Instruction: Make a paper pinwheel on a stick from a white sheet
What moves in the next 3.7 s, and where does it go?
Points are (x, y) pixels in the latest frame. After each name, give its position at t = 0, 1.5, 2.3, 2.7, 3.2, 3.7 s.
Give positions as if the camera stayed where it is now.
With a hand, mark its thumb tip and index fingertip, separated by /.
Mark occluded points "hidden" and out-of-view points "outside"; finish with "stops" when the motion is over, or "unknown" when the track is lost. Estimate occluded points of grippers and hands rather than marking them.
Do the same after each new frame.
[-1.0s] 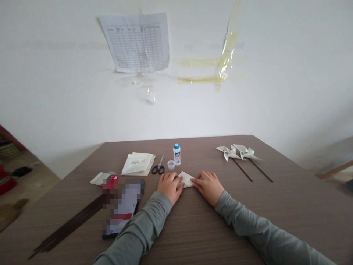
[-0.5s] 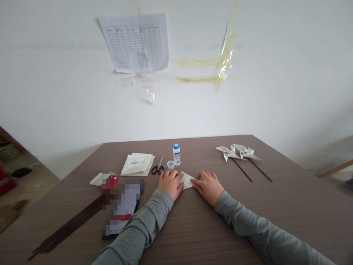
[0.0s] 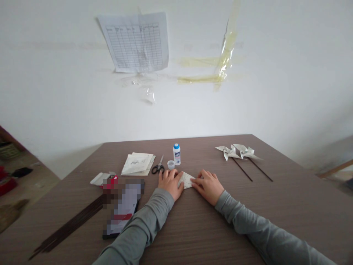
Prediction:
left hand: (180, 183)/(183, 173) (183, 188)/(183, 174) (182, 187)/(182, 174) (184, 189)/(183, 174) (183, 190)/(182, 174) (174, 192)/(176, 175)
right hand: (193, 183)/(188, 181) (201, 184)/(197, 171) (206, 177)/(194, 176) (191, 186)/(188, 177) stops

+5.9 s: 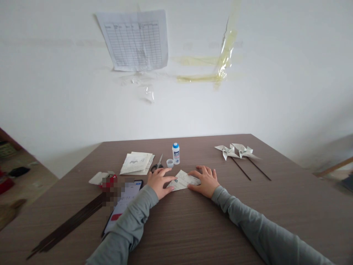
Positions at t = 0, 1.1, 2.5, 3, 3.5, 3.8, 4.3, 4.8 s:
right hand: (187, 187)/(187, 175) (187, 186)/(186, 175) (195, 183)/(189, 175) (186, 187)/(185, 179) (191, 187)/(188, 176) (197, 186)/(194, 176) (202, 186)/(198, 176) (201, 185)/(197, 176)

